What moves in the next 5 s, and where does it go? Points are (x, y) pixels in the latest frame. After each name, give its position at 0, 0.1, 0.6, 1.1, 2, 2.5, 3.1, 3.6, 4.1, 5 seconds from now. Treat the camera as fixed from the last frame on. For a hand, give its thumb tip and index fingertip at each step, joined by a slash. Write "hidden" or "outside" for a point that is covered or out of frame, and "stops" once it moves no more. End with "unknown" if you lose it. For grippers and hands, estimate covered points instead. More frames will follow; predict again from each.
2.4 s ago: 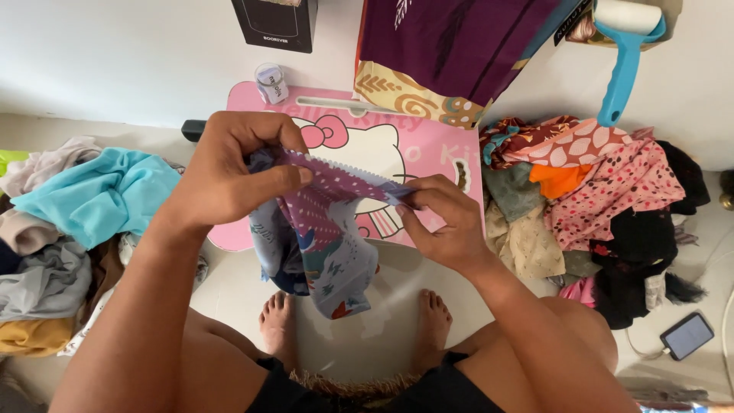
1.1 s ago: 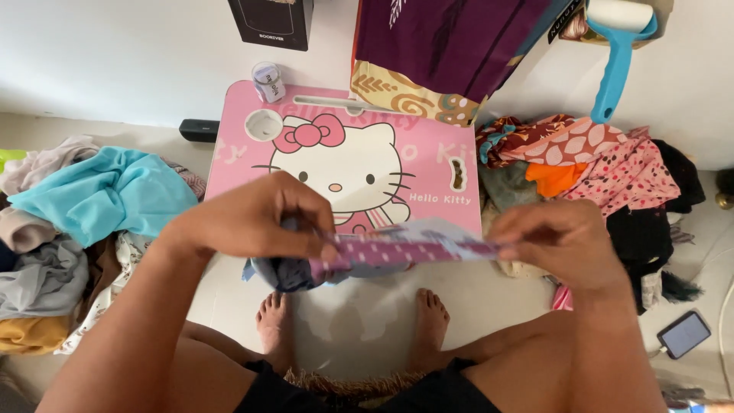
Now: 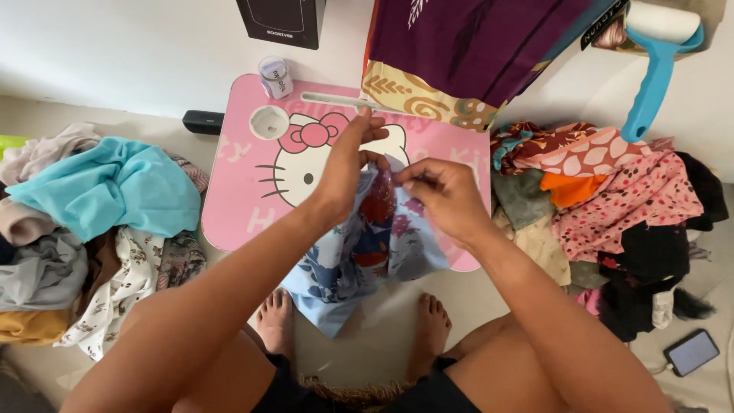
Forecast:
light blue floral scarf with purple dotted border: (361, 247) (362, 251) (361, 263) (351, 247) (363, 248) (373, 267) stops
left hand: (361, 106)/(383, 118) (366, 116)/(384, 124) (389, 145)/(387, 136) (462, 324)/(476, 278) (432, 344)/(473, 307) (419, 223)/(423, 201) (418, 219)/(420, 209) (415, 229)/(417, 220) (416, 234)/(416, 222) (413, 218)/(412, 209)
right hand: (405, 189)/(397, 177) (397, 193)/(387, 184) (392, 202)/(400, 205) (411, 213)/(409, 210) (421, 206)/(429, 209) (434, 221)/(441, 221) (434, 230)/(432, 222) (439, 218)/(436, 189) (435, 217)/(433, 194) (435, 206)/(442, 198)

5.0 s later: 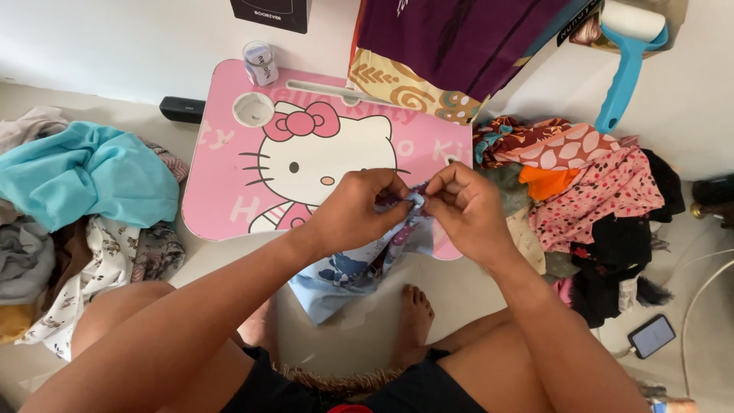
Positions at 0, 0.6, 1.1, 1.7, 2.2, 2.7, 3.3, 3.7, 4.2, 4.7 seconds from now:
light blue floral scarf with purple dotted border: (360, 264) (360, 266) (369, 267) (376, 263) (401, 260) (412, 238) (444, 237) (439, 236) (417, 214) (389, 236)
left hand: (404, 211)/(403, 202) (410, 206)/(411, 197) (425, 208)/(427, 206) (409, 224)/(420, 196) (393, 204)/(409, 190) (358, 148)/(375, 138) (337, 187)/(342, 176) (282, 196)/(286, 187) (209, 155)/(217, 146) (95, 155)/(94, 154)
right hand: (425, 200)/(432, 192) (426, 200)/(423, 197) (435, 205)/(439, 199) (454, 218)/(457, 215) (512, 251)/(519, 235) (559, 253)/(570, 235) (627, 233)/(633, 215) (673, 221)/(675, 203) (674, 185)/(675, 174) (684, 220)/(686, 202)

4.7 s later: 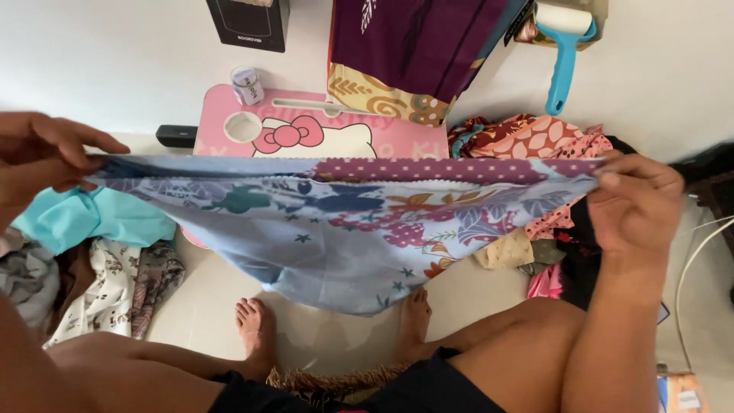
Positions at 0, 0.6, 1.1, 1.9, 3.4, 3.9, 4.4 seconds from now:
light blue floral scarf with purple dotted border: (356, 218) (345, 203) (372, 196) (374, 248) (326, 192) (345, 197) (352, 201)
left hand: (82, 166)/(81, 163) (107, 152)/(119, 144) (136, 165)/(166, 154) (58, 237)/(33, 242) (109, 116)/(102, 125) (134, 145)/(122, 137) (149, 142)/(137, 139)
right hand: (612, 182)/(610, 165) (553, 167)/(554, 156) (627, 149)/(640, 143) (702, 207)/(690, 188) (564, 178)/(574, 172) (592, 182)/(612, 159) (576, 187)/(588, 168)

